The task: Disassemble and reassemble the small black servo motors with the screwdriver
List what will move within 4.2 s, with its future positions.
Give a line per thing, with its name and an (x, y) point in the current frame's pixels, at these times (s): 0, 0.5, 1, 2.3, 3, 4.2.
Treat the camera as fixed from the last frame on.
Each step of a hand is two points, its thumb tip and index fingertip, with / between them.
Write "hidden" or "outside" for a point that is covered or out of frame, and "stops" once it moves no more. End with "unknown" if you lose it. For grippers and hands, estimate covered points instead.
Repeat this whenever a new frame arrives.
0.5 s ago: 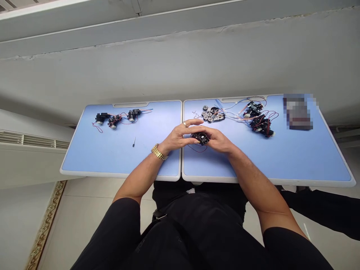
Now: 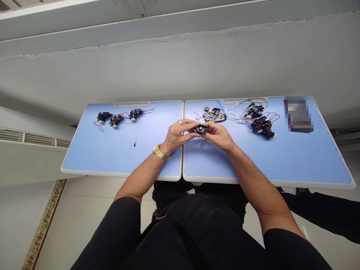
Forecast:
black servo motor body with red wires: (199, 130) (195, 129) (191, 125) (194, 129) (197, 134) (195, 130)
black plastic servo housing cover: (221, 118) (221, 118) (221, 118) (212, 120) (205, 128) (202, 131)
left hand: (199, 136)/(201, 123) (200, 137)/(199, 125) (196, 130)/(193, 122) (199, 135)/(199, 125) (201, 142)/(202, 131) (200, 136)/(200, 127)
right hand: (198, 135)/(197, 129) (199, 136)/(198, 126) (226, 118)/(221, 113) (218, 116)/(214, 125) (207, 125)/(206, 124) (200, 138)/(200, 128)

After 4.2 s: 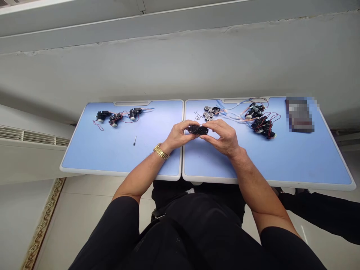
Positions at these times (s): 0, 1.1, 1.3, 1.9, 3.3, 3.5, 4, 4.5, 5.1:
black plastic servo housing cover: (202, 130) (202, 128) (202, 129) (204, 127) (202, 129) (202, 129) (209, 123) (204, 124) (203, 125)
right hand: (200, 138)/(199, 127) (204, 127)/(201, 127) (203, 128)/(200, 127) (206, 125)/(204, 135) (202, 134)/(201, 126) (202, 133)/(200, 126) (207, 129)/(207, 120) (208, 129)/(204, 120) (204, 134)/(200, 135)

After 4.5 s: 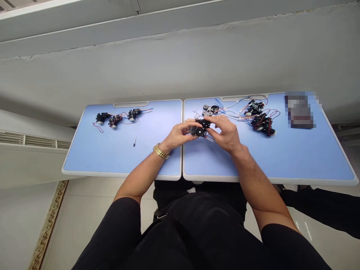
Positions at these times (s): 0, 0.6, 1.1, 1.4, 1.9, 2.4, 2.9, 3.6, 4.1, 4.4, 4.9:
right hand: (208, 128)/(203, 119) (204, 133)/(199, 134) (204, 133)/(204, 139) (204, 133)/(204, 140) (203, 132)/(205, 138) (215, 124)/(212, 124) (204, 132)/(203, 137) (204, 132)/(204, 137) (205, 132)/(203, 137) (222, 122)/(218, 123) (209, 128)/(206, 122)

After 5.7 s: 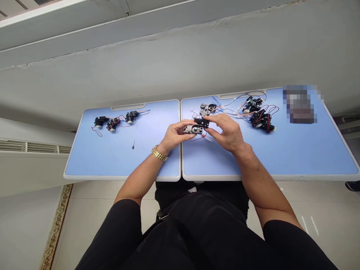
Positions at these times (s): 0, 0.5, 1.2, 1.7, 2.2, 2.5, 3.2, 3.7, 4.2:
right hand: (206, 128)/(202, 119) (203, 133)/(200, 123) (200, 135)/(198, 125) (201, 134)/(199, 126) (203, 132)/(203, 124) (208, 127)/(206, 120) (205, 127)/(203, 126) (206, 131)/(205, 121) (205, 128)/(205, 124)

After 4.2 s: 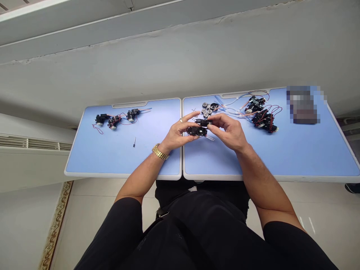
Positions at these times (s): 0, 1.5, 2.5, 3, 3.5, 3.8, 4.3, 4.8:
black servo motor body with red wires: (197, 131) (194, 129) (196, 127) (194, 126) (192, 121) (191, 119) (194, 121) (194, 122)
black plastic servo housing cover: (204, 122) (200, 127) (208, 118) (210, 116) stops
left hand: (199, 139)/(201, 128) (199, 137)/(200, 125) (199, 136)/(198, 123) (198, 134)/(197, 121) (192, 119)/(194, 121) (189, 115)/(194, 120) (195, 129)/(194, 117) (197, 130)/(195, 118)
right hand: (207, 127)/(207, 123) (203, 134)/(199, 123) (213, 123)/(209, 115) (216, 122)/(212, 113) stops

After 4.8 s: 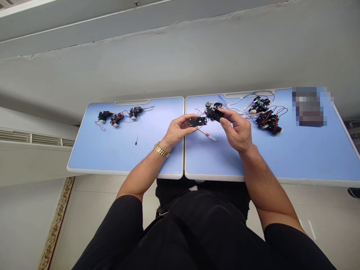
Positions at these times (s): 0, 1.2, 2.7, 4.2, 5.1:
black servo motor body with red wires: (197, 121) (195, 118) (196, 121) (173, 115) (172, 113)
left hand: (200, 129)/(198, 117) (194, 119)/(195, 115) (197, 120)/(198, 123) (172, 115)/(174, 115) (164, 109)/(168, 112)

